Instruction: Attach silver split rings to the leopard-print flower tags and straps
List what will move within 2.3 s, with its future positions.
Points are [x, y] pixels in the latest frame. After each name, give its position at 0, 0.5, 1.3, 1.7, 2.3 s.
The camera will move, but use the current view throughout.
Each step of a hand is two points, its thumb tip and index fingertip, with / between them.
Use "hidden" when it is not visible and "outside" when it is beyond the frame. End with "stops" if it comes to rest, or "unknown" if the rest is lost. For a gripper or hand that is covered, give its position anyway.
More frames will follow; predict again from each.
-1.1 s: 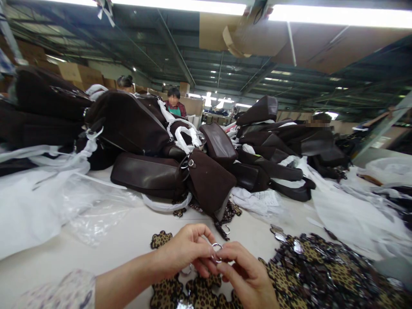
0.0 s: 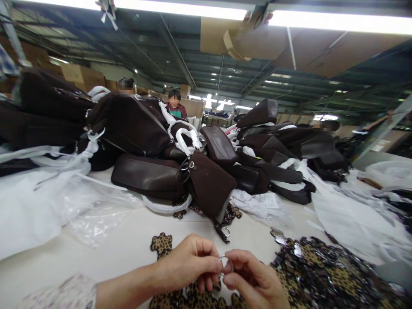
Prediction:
left hand: [227, 267]/[220, 273] [223, 271]/[223, 262] [225, 265]/[220, 270] [225, 259]/[219, 265] [222, 263]/[218, 263]
right hand: [225, 275]/[224, 261] [229, 260]/[225, 266] [223, 282]/[222, 269] [224, 276]/[219, 266] [226, 264]/[224, 254]

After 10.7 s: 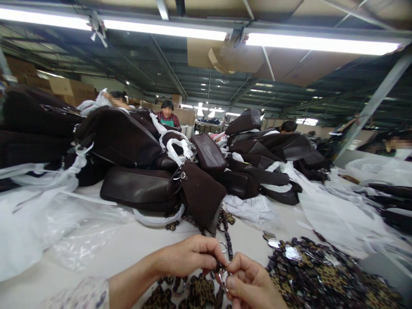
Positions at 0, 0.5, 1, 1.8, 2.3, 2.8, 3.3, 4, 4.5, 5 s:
silver split ring: [225, 278] [225, 280] [225, 274] [221, 274] [228, 267] hidden hidden hidden hidden hidden
silver split ring: [222, 247] [222, 247] [222, 247] [222, 247] [222, 247] [222, 247] [218, 249] [219, 262] [216, 268] [226, 262]
left hand: [217, 273]/[226, 271] [227, 292]/[226, 269] [226, 266]/[227, 261] [223, 265]/[225, 267] [228, 281]/[231, 285] [197, 251]/[206, 260] [206, 252]/[216, 253] [224, 262]/[217, 262] [224, 263]/[216, 267] [209, 270]/[215, 272]

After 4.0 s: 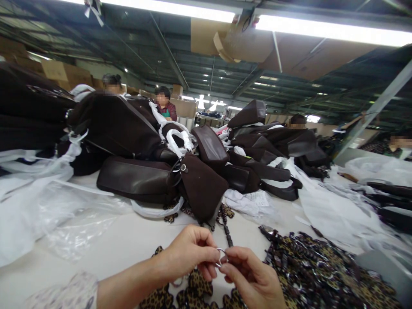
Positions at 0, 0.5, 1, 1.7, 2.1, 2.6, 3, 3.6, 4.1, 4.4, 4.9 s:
silver split ring: [221, 258] [218, 265] [229, 259] [228, 263] [223, 274] [218, 282] [218, 283] [228, 262] [231, 262] [233, 262] [236, 261]
leopard-print flower tag: hidden hidden hidden [196, 272] [198, 239] [204, 242] [207, 245] [214, 286] [222, 287] [228, 289] [237, 290]
dark braided strap: [208, 255] [208, 255] [208, 255] [208, 255] [208, 255] [208, 255] [208, 255] [208, 255] [212, 238] [223, 254] [223, 260]
left hand: [225, 257]/[216, 256] [224, 258]/[215, 260] [207, 262]/[213, 264] [199, 303]/[198, 276] [208, 238]/[203, 235] [216, 240]/[208, 236] [218, 244]/[210, 240] [204, 217]/[199, 237] [212, 243]/[215, 247] [225, 252]/[230, 262] [222, 258]/[238, 255]
right hand: [220, 265]/[222, 260] [219, 266]/[217, 272] [231, 258]/[233, 260] [230, 261]/[232, 263] [224, 269]/[224, 271] [214, 278]/[216, 279] [216, 279]/[217, 281] [227, 266]/[228, 270] unknown

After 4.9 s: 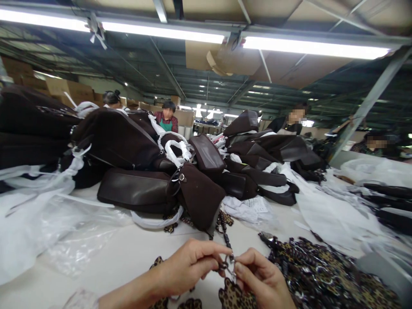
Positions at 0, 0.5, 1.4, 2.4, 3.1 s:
silver split ring: [174, 294] [174, 294] [176, 288] [218, 257] [218, 260]
left hand: [221, 265]/[236, 262] [200, 247]/[206, 255] [192, 245]/[199, 251] [219, 262]/[215, 266] [220, 255]/[214, 266]

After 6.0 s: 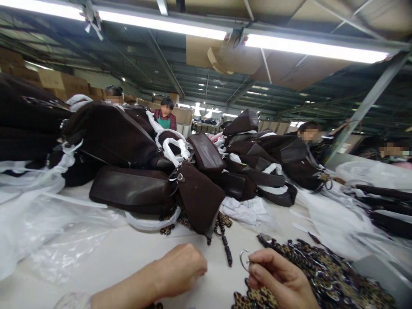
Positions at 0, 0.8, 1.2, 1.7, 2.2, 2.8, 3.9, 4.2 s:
silver split ring: hidden [246, 261] [233, 280] [236, 281] [231, 285] [231, 268] [248, 264] [241, 275]
leopard-print flower tag: hidden [227, 295] [213, 265] [209, 275] [214, 267] [212, 268] [234, 282] [231, 298]
dark braided strap: [226, 245] [226, 245] [226, 245] [226, 245] [226, 245] [226, 245] [218, 253] [229, 255]
left hand: [201, 268]/[200, 283] [226, 290]/[225, 285] [220, 259]/[228, 263] [225, 271]/[220, 263] [225, 270]/[225, 264] [219, 273]/[224, 267] [206, 262]/[212, 258] [222, 260]/[229, 262]

